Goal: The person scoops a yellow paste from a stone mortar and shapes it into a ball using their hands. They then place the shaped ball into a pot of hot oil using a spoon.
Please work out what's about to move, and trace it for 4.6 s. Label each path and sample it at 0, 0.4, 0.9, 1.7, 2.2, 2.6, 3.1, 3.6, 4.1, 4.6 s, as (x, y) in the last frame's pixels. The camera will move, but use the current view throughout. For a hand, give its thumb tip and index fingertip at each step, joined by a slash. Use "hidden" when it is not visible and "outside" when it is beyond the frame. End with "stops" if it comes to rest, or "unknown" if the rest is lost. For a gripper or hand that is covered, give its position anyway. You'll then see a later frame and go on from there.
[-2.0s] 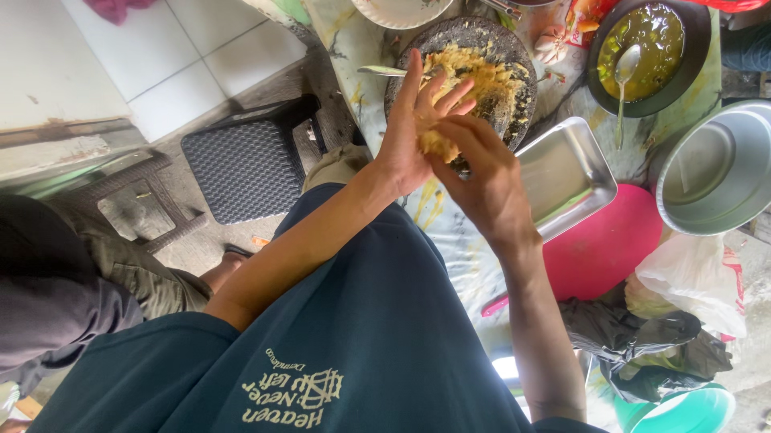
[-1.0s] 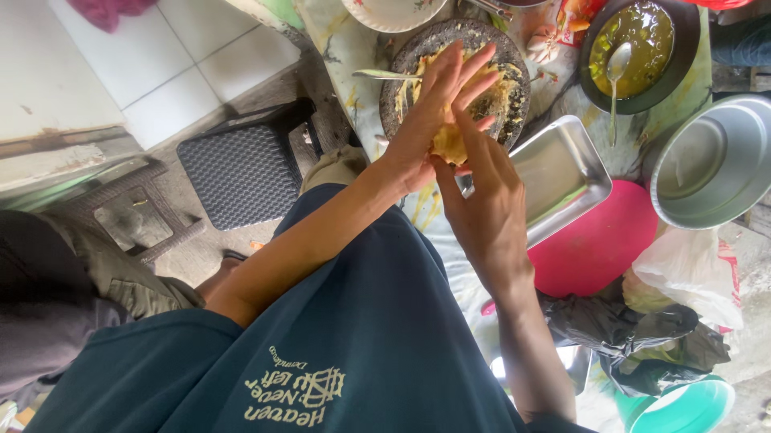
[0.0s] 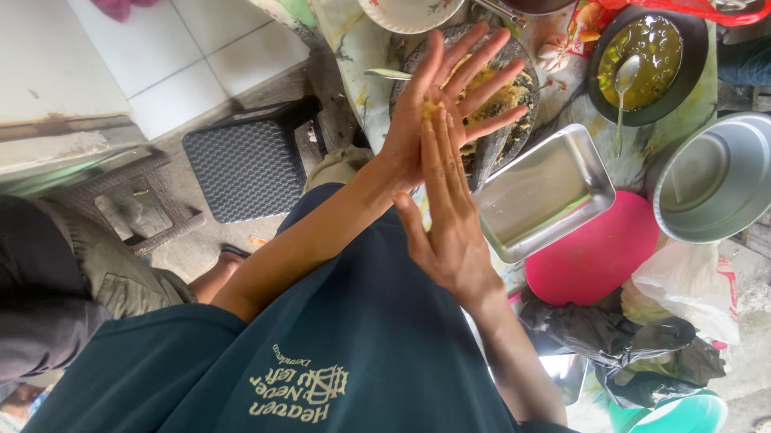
yellow paste patty: (431, 114) (432, 119) (434, 125) (439, 137) (436, 148) (438, 161) (436, 173) (444, 178) (458, 165) (481, 153)
left hand: (433, 44)/(484, 28) (430, 48)/(499, 29) (404, 40)/(489, 29) (399, 47)/(475, 32) (406, 57)/(489, 62) (408, 70)/(461, 88) (414, 68)/(463, 100) (426, 80)/(477, 104) (436, 73)/(490, 96) (439, 76)/(492, 99)
right hand: (407, 191)/(437, 126) (406, 171)/(448, 105) (427, 166)/(452, 103) (433, 190)/(461, 128) (435, 163)/(456, 105) (419, 193)/(431, 127) (432, 208)/(439, 145) (434, 206)/(433, 163) (448, 186)/(460, 137) (458, 172)/(465, 133)

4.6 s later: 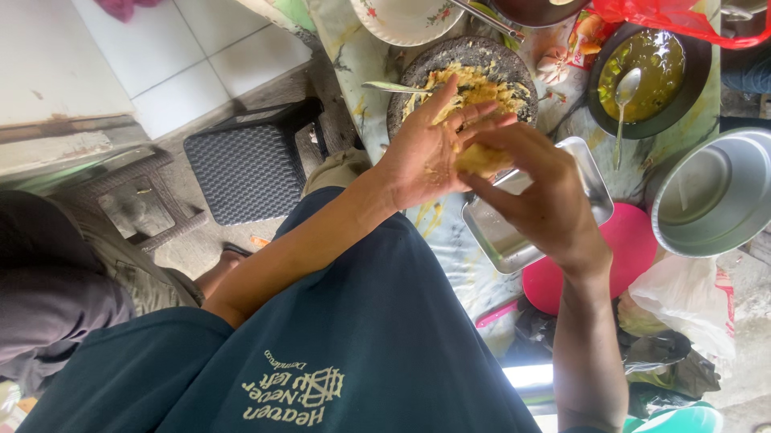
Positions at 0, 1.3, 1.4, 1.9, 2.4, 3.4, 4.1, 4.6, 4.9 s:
yellow paste patty: (483, 159) (427, 127) (429, 133) (429, 139) (440, 166) (446, 176) (453, 171) (490, 161) (496, 108)
left hand: (443, 81)/(495, 105) (395, 49)/(470, 37) (398, 53)/(473, 39) (397, 55)/(477, 53) (408, 71)/(500, 92) (421, 82)/(473, 106) (431, 81)/(470, 106) (466, 65)/(501, 75) (471, 35)/(541, 34)
right hand: (460, 177)/(468, 139) (405, 213)/(445, 141) (405, 217)/(441, 146) (416, 189)/(447, 121) (436, 209)/(424, 139) (433, 209)/(430, 145) (437, 201)/(452, 140) (477, 176)/(491, 139) (482, 172)/(515, 116)

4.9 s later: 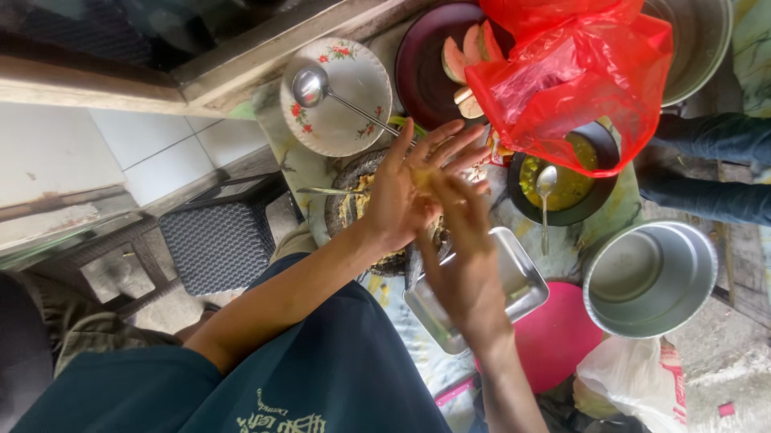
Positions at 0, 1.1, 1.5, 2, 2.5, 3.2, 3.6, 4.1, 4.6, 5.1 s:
yellow paste patty: (425, 178) (419, 202) (411, 185) (409, 185) (418, 182) (425, 171) (430, 164) (412, 163) (418, 178) (410, 194)
left hand: (401, 124)/(459, 122) (406, 105)/(477, 105) (386, 91)/(456, 77) (380, 88)/(454, 72) (404, 109)/(432, 69) (431, 120)/(454, 99) (384, 105)/(444, 109) (396, 109)/(464, 99) (401, 103)/(470, 96) (427, 120)/(479, 125)
right hand: (416, 230)/(438, 185) (410, 244)/(446, 185) (399, 243)/(441, 183) (401, 224)/(431, 172) (427, 189)/(425, 170) (419, 183)/(408, 165) (417, 199)/(436, 156) (379, 223)/(421, 162) (397, 233)/(426, 174) (403, 227)/(423, 169)

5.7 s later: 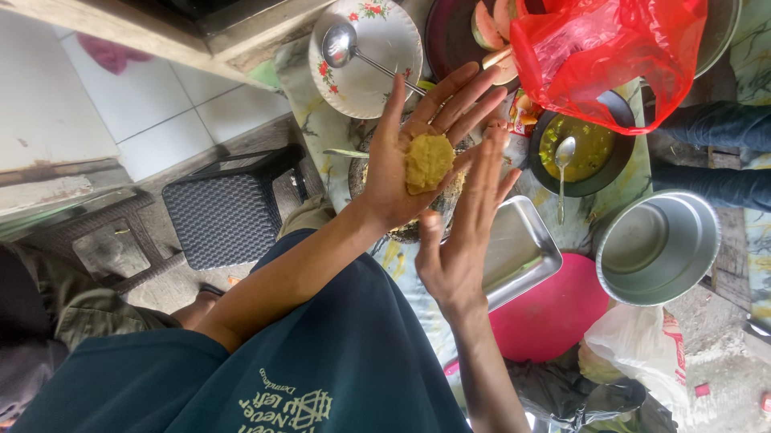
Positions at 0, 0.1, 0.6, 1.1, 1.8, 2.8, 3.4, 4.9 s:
yellow paste patty: (429, 162) (423, 159) (424, 158) (431, 160) (434, 168) (439, 182) (429, 186) (410, 168)
left hand: (392, 81)/(476, 65) (381, 82)/(476, 64) (396, 83)/(484, 73) (397, 78)/(479, 66) (409, 86)/(482, 81) (432, 101)/(440, 104) (424, 94)/(435, 99) (398, 88)/(463, 81)
right hand: (420, 213)/(477, 145) (395, 218)/(450, 149) (403, 207)/(435, 151) (411, 218)/(440, 163) (443, 193)/(483, 147) (421, 197)/(440, 158) (414, 198)/(430, 166) (395, 227)/(421, 175)

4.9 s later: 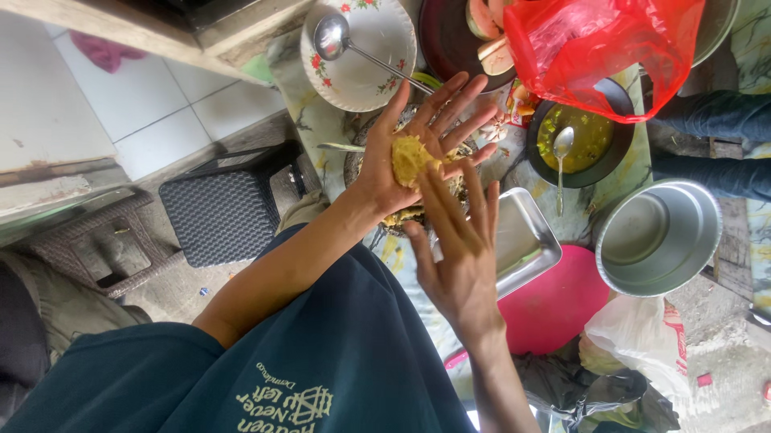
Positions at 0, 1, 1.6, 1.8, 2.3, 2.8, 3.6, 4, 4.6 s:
yellow paste patty: (412, 160) (408, 156) (416, 169) (419, 180) (412, 182) (414, 164) (430, 138) (388, 145) (395, 151)
left hand: (400, 79)/(464, 72) (393, 77)/(459, 71) (388, 88)/(447, 87) (392, 97)/(425, 100) (389, 108)/(410, 118) (394, 97)/(403, 106) (378, 106)/(428, 106) (353, 87)/(416, 63) (356, 83)/(425, 63)
right hand: (399, 217)/(424, 164) (406, 218)/(434, 158) (414, 203)/(446, 148) (407, 204)/(429, 145) (396, 204)/(403, 158) (402, 172)/(421, 148) (427, 154)/(445, 125) (373, 207)/(396, 155) (373, 208)/(401, 149)

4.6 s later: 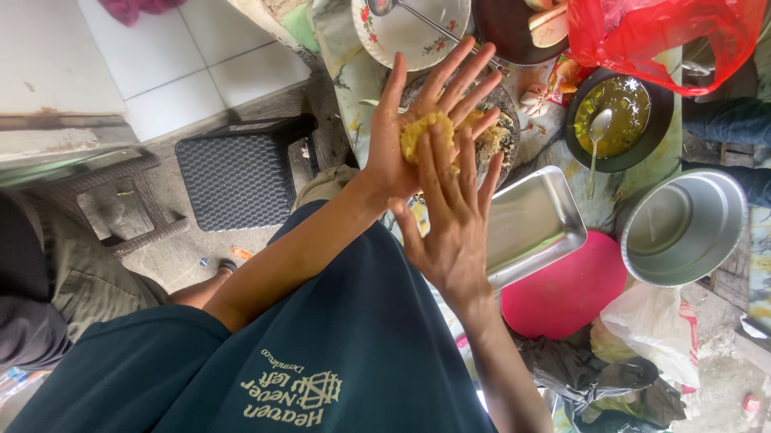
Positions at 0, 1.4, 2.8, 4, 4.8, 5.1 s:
yellow paste patty: (426, 137) (425, 140) (429, 158) (422, 164) (424, 167) (415, 171)
left hand: (393, 60)/(468, 45) (396, 67)/(464, 52) (405, 82)/(428, 91) (421, 96)/(438, 118) (424, 97)/(427, 101) (420, 93)/(423, 99)
right hand: (399, 196)/(434, 135) (427, 196)/(453, 142) (423, 165)/(442, 119) (431, 154)/(432, 132) (450, 151)/(427, 153) (438, 153)/(414, 159)

